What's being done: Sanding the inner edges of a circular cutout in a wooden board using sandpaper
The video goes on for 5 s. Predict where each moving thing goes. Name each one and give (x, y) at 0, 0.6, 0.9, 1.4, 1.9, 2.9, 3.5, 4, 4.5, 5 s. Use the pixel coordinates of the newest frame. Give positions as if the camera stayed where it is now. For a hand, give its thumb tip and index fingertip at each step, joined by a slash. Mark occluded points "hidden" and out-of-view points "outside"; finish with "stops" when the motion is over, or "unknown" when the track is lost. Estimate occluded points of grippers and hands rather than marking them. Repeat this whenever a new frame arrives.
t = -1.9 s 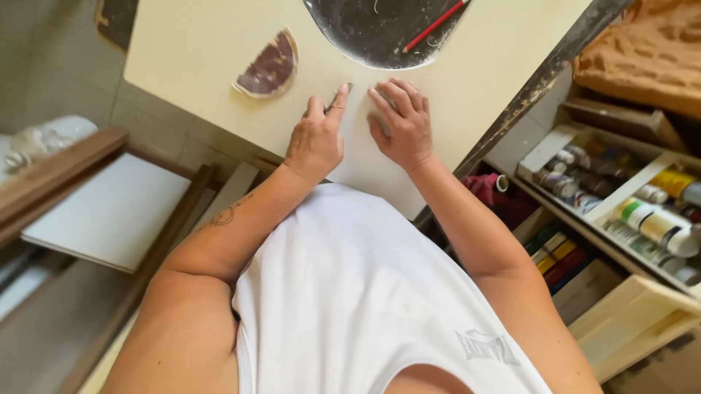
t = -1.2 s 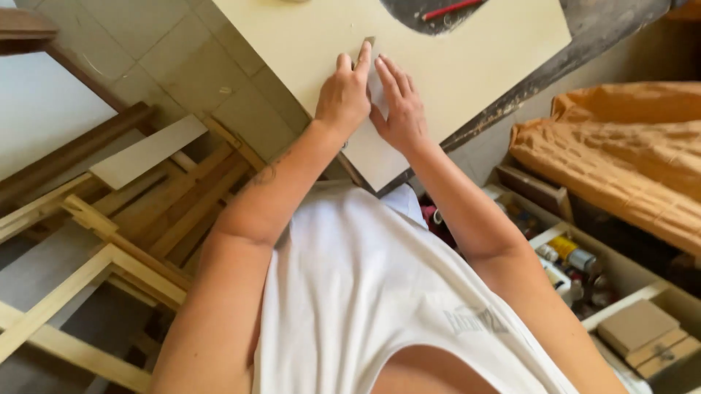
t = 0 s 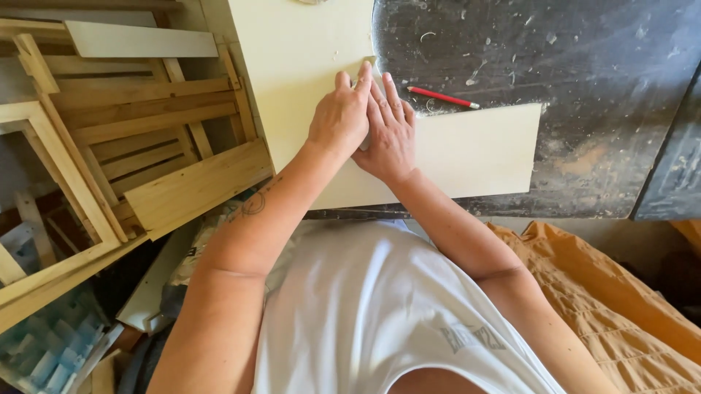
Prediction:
utility knife with black and white handle: (353, 90) (353, 90) (353, 86) (353, 89) (354, 85) (353, 85) (352, 80) (353, 80) (353, 78) (353, 73)
left hand: (362, 99)/(366, 63) (360, 97)/(367, 63) (359, 92)/(364, 57) (359, 100)/(364, 64) (357, 97)/(366, 59) (361, 94)/(366, 57) (358, 88)/(366, 50) (357, 90)/(365, 53) (360, 89)/(367, 53) (361, 81)/(366, 44)
right hand: (348, 130)/(360, 87) (342, 139)/(361, 86) (340, 133)/(360, 80) (342, 139)/(359, 86) (338, 136)/(359, 81) (340, 135)/(360, 80) (339, 133)/(360, 75) (339, 134)/(360, 75) (340, 130)/(361, 74) (339, 124)/(361, 67)

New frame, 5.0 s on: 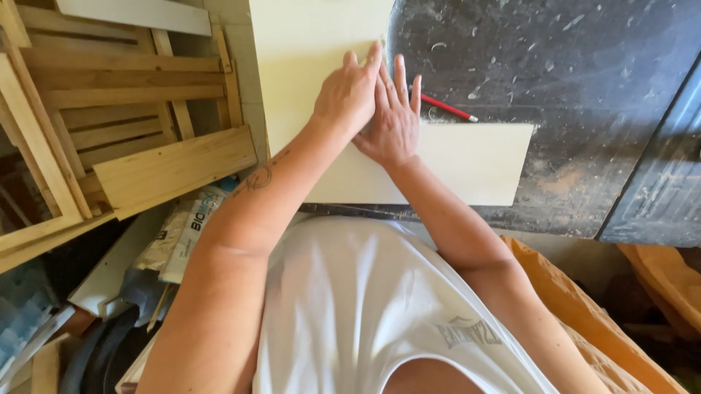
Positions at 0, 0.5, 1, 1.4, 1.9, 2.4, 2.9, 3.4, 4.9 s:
utility knife with black and white handle: (360, 68) (359, 76) (359, 60) (331, 46) (346, 73) (357, 64) (355, 60) (355, 51) (356, 35)
left hand: (368, 77)/(377, 41) (362, 84)/(374, 51) (367, 69)/(374, 35) (338, 63)/(347, 3) (352, 97)/(367, 54) (362, 84)/(378, 41) (362, 77)/(373, 38) (366, 67)/(374, 26) (361, 49)/(376, 13)
right hand: (341, 117)/(370, 63) (340, 127)/(366, 71) (339, 112)/(366, 57) (355, 86)/(378, 20) (370, 96)/(395, 53) (356, 114)/(381, 74) stops

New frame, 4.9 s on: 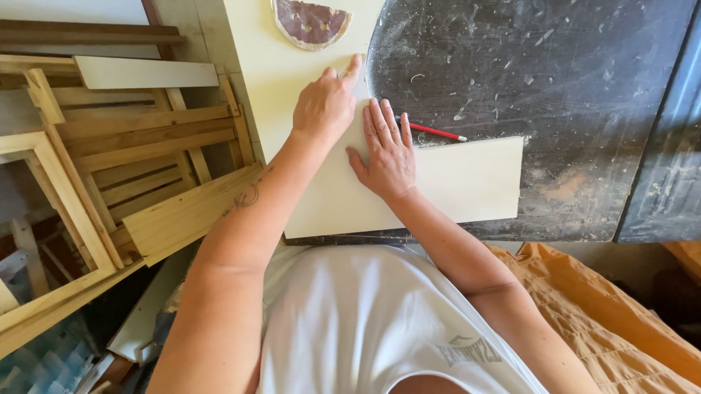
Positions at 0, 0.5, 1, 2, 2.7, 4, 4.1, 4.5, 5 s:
utility knife with black and white handle: (341, 78) (344, 60) (341, 59) (338, 53) (298, 66) (294, 74) (291, 90) (291, 75) (291, 55)
left hand: (346, 90)/(356, 56) (349, 68)/(362, 36) (345, 71)/(360, 38) (341, 64)/(357, 30) (340, 53)/(361, 36) (334, 55)/(358, 49) (331, 64)/(355, 57) (316, 93)/(333, 54) (333, 27)/outside

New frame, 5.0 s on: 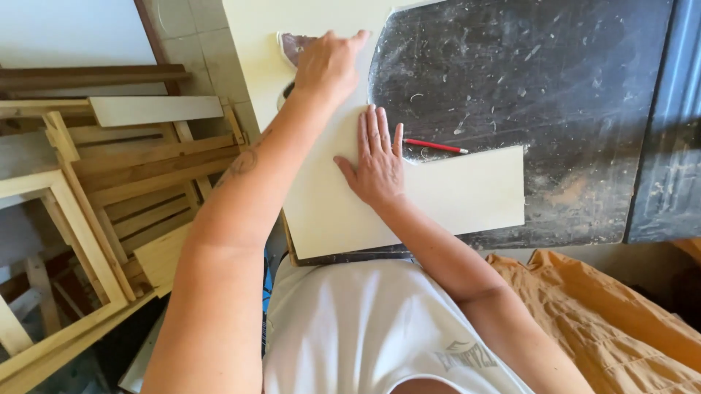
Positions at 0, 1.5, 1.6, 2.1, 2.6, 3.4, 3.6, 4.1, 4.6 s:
utility knife with black and white handle: (296, 85) (304, 43) (297, 54) (291, 99) (318, 148) (118, 217) (128, 203) (173, 100) outside
left hand: (334, 58)/(364, 31) (351, 32)/(365, 30) (346, 40)/(361, 39) (333, 83)/(364, 67) (320, 163)/(338, 127) (120, 232)/(132, 205) (124, 210)/(144, 189) (165, 115)/(177, 73) (310, 9)/outside
right hand: (336, 157)/(363, 114) (337, 155)/(361, 114) (336, 155)/(360, 114) (337, 154)/(361, 113) (341, 156)/(361, 117) (167, 195)/(180, 189) (193, 178)/(206, 172) (275, 97)/(283, 87) (317, 84)/(337, 66)

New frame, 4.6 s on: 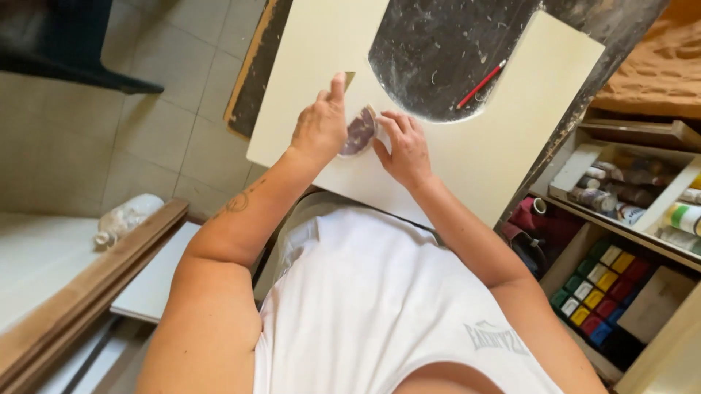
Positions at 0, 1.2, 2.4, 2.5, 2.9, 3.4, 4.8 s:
utility knife with black and white handle: (340, 92) (356, 59) (324, 23) (324, 26) (313, 46) (321, 24) (325, 65)
left hand: (336, 114)/(343, 75) (354, 70)/(373, 45) (375, 10)/(383, 9) (370, 15)/(383, 9) (359, 35)/(366, 33) (385, 6)/(376, 21) (352, 56)/(374, 33)
right hand: (374, 141)/(375, 119) (344, 91)/(367, 50) (347, 89)/(371, 57) stops

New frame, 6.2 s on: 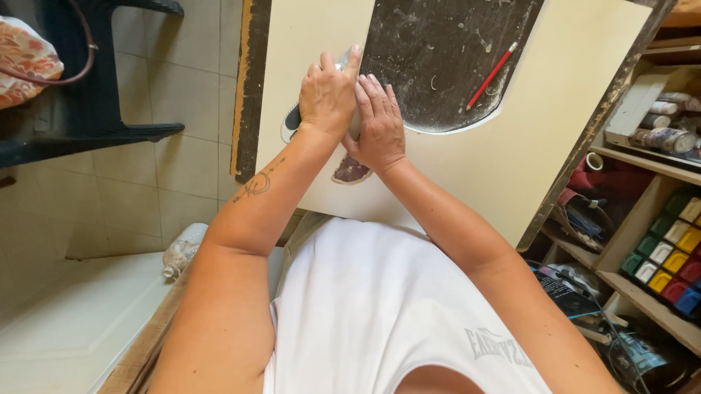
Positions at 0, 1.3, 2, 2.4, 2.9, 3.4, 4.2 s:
utility knife with black and white handle: (313, 95) (312, 92) (312, 86) (314, 83) (310, 96) (315, 80) (314, 85)
left hand: (339, 76)/(355, 47) (338, 74)/(354, 43) (339, 70)/(357, 36) (341, 64)/(359, 30) (338, 75)/(359, 48) (339, 61)/(360, 28) (339, 63)/(361, 34)

